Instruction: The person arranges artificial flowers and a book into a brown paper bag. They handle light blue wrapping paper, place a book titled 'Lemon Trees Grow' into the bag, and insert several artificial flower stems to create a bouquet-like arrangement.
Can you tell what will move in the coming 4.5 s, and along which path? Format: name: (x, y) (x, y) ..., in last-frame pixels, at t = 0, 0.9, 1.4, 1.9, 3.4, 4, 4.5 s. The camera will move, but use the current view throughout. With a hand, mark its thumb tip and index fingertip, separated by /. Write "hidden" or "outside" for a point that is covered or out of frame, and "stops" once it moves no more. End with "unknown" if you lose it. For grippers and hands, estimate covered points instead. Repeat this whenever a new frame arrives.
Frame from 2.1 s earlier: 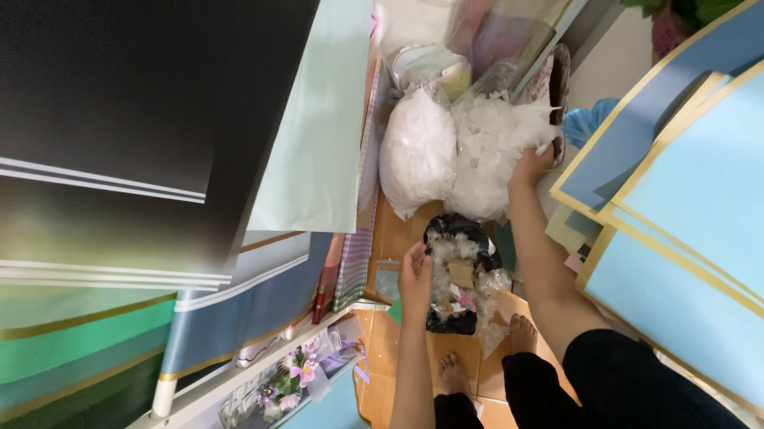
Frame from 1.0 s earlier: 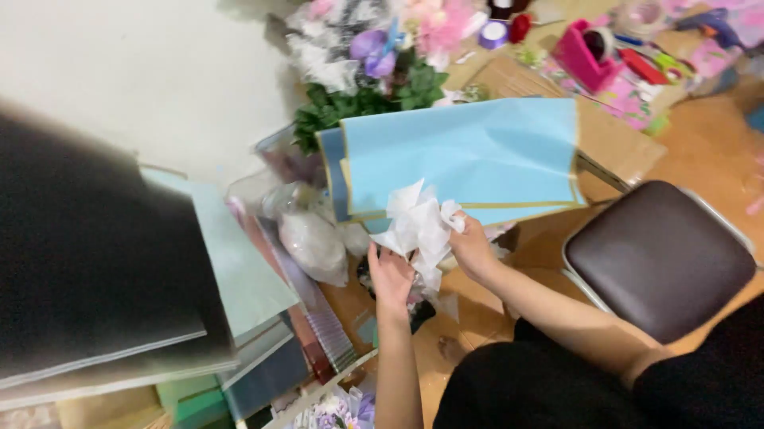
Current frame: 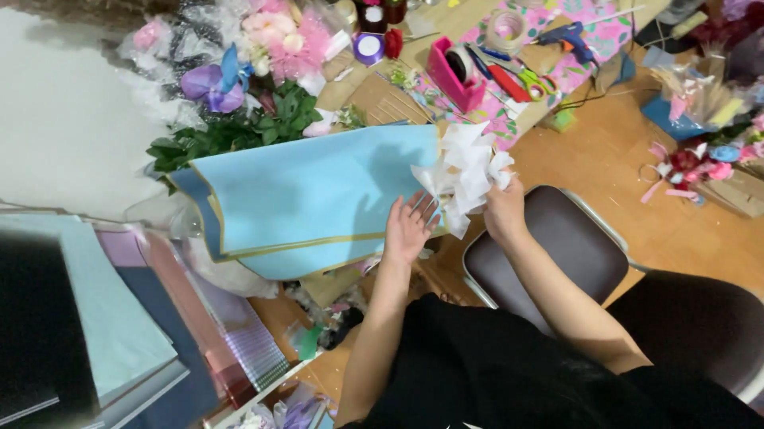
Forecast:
crumpled white tissue paper: (463, 173) outside outside outside hidden hidden hidden
stack of blue gold-edged wrapping sheets: (316, 200) (316, 200) (316, 200) (316, 200) (369, 206) (359, 215) (336, 222)
left hand: (403, 197)/(422, 193) (373, 176)/(388, 167) (416, 130)/(425, 124) (427, 100)/(431, 94) (366, 234)/(334, 268) (302, 251)/(267, 267) (291, 258)/(263, 277)
right hand: (472, 173)/(481, 158) outside outside (446, 5)/outside (377, 160)/(370, 157) (365, 159)/(352, 151) (361, 183)/(346, 160)

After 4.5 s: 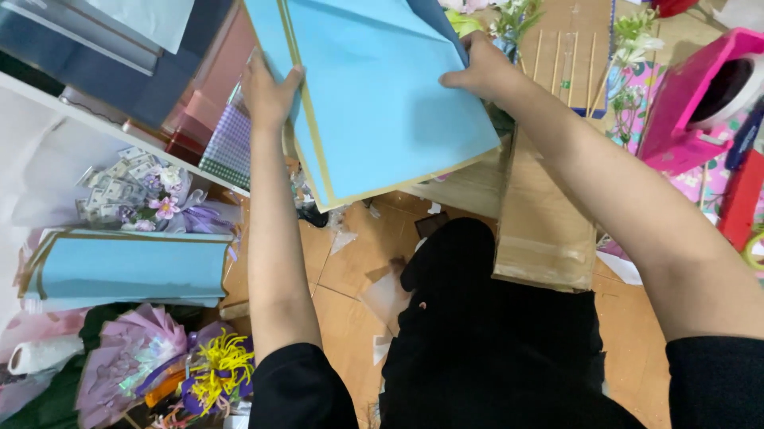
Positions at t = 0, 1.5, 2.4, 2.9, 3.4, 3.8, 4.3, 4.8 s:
stack of blue gold-edged wrapping sheets: (370, 83) (333, 75) stops
book and flower bouquet on cardboard base: (559, 131) (559, 131) (548, 148) (546, 141) (541, 143) (538, 142) (562, 172) (605, 216)
left hand: (298, 66)/(258, 48) (451, 226)/(448, 202) (548, 150)/(519, 135) (528, 104)/(506, 92) (516, 96)/(520, 103) (523, 95)/(504, 90) (555, 119)/(537, 102) (579, 222)/(560, 164)
right hand: (441, 79)/(463, 43) (630, 228)/(623, 222) (588, 131)/(596, 132) (607, 89)/(608, 108) (592, 102)/(604, 112) (590, 105)/(596, 112) (630, 140)/(655, 111) (675, 247)/(707, 203)

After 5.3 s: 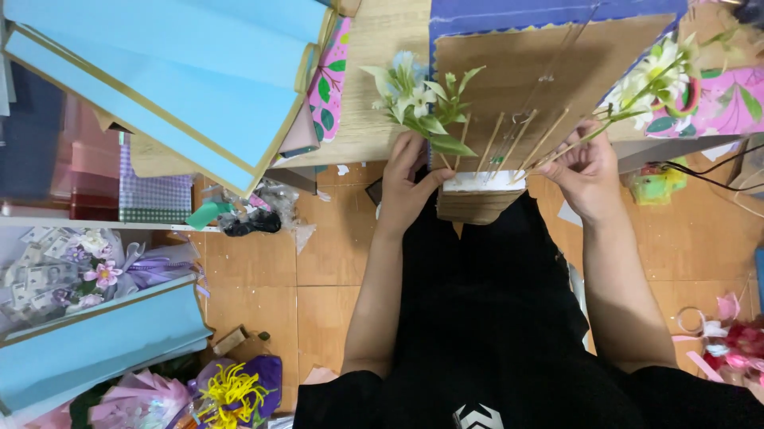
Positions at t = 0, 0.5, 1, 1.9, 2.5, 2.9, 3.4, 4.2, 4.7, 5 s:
book and flower bouquet on cardboard base: (513, 113) (510, 113) (504, 111) (482, 114) (467, 115) (449, 107) (451, 146) (437, 132) (472, 119) (481, 118)
left hand: (451, 168)/(429, 129) (455, 176)/(427, 119) (445, 173)/(428, 133) (482, 199)/(406, 157) (462, 194)/(390, 165) (503, 202)/(413, 167) (523, 248)/(423, 170) (441, 204)/(405, 160) (402, 205)/(387, 176) (433, 154)/(421, 136)
right hand: (543, 165)/(568, 125) (550, 166)/(578, 122) (562, 158)/(579, 124) (502, 185)/(533, 120) (495, 196)/(519, 124) (491, 172)/(506, 117) (468, 226)/(486, 192) (454, 261)/(479, 217) (488, 212)/(516, 166) (491, 214)/(519, 177)

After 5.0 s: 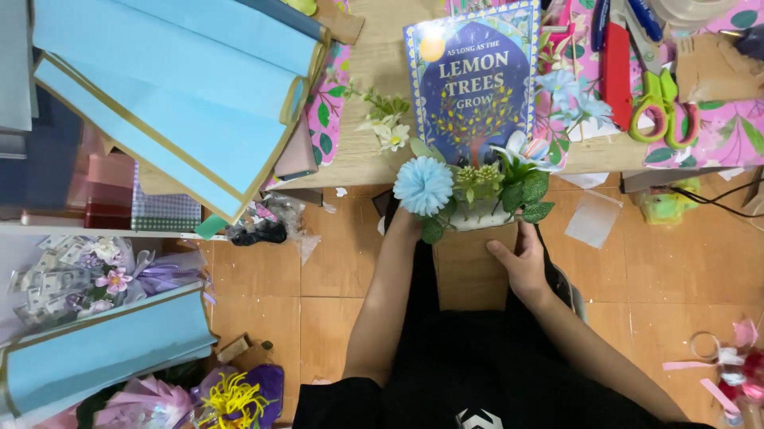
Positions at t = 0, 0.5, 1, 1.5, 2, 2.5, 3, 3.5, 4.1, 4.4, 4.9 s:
stack of blue gold-edged wrapping sheets: (179, 89) (179, 89) (185, 130) (203, 132) (196, 116) (214, 97) (218, 88) (228, 89) (222, 93) stops
book and flower bouquet on cardboard base: (474, 155) (462, 167) (494, 158) (463, 166) (463, 166) (463, 166) (463, 166) (466, 161) stops
left hand: (425, 192)/(415, 172) (400, 201)/(403, 192) (236, 124)/(198, 106) (247, 127)/(243, 142) (263, 87)/(252, 74) (382, 47)/(351, 37) (363, 90)/(328, 46) (332, 86)/(302, 60) (421, 227)/(384, 193) (425, 203)/(390, 174) (415, 202)/(388, 171)
right hand: (483, 249)/(513, 212) (479, 246)/(511, 203) (504, 241)/(524, 212) (338, 177)/(331, 110) (324, 43)/(335, 31) outside (568, 177)/(573, 173) (506, 233)/(510, 213) (494, 223)/(501, 222) (473, 221)/(479, 219) (475, 218)/(477, 219)

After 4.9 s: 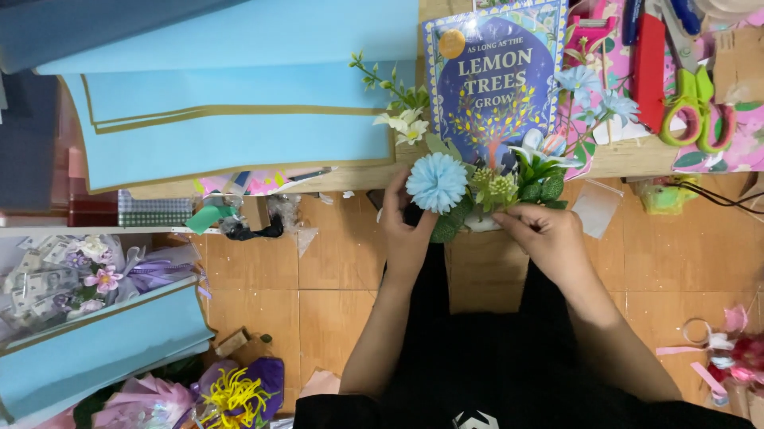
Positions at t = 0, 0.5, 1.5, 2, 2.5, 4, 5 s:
green berry sprig: (493, 188) (492, 188) (497, 172) outside (731, 133) outside outside
left hand: (436, 201)/(406, 168) (402, 192)/(383, 158) (458, 216)/(449, 225) (438, 219)/(406, 191) (463, 207)/(447, 185) (380, 196)/(371, 179) (379, 180)/(362, 166)
right hand: (497, 217)/(498, 218) (500, 221)/(500, 219) (505, 214)/(505, 207) (756, 156)/(732, 188) (644, 173)/(654, 180) (681, 36)/(682, 44) outside

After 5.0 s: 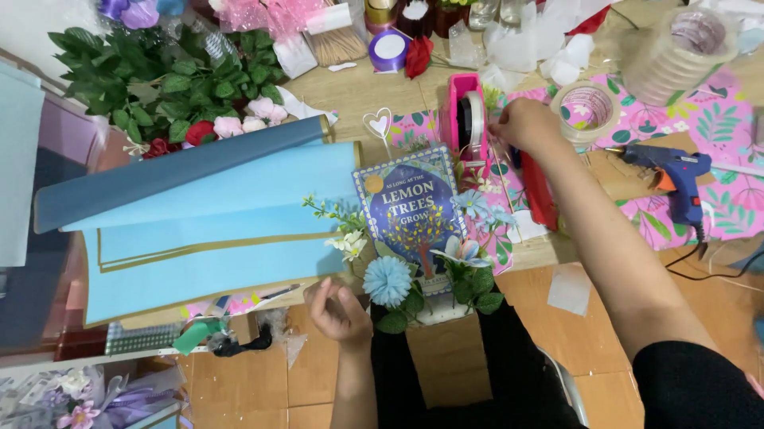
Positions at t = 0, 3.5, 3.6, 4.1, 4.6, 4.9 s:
green sprig with small white flowers: hidden outside outside (555, 234) (453, 294) (461, 306)
left hand: (338, 287)/(322, 277) (334, 273)/(319, 261) (329, 277)/(313, 264) (492, 323)/(466, 250) (469, 322)/(449, 349) (466, 329)/(449, 357)
right hand: (488, 130)/(501, 126) outside outside (592, 185)/(616, 176) (499, 296)/(499, 291) (462, 338)/(468, 324)

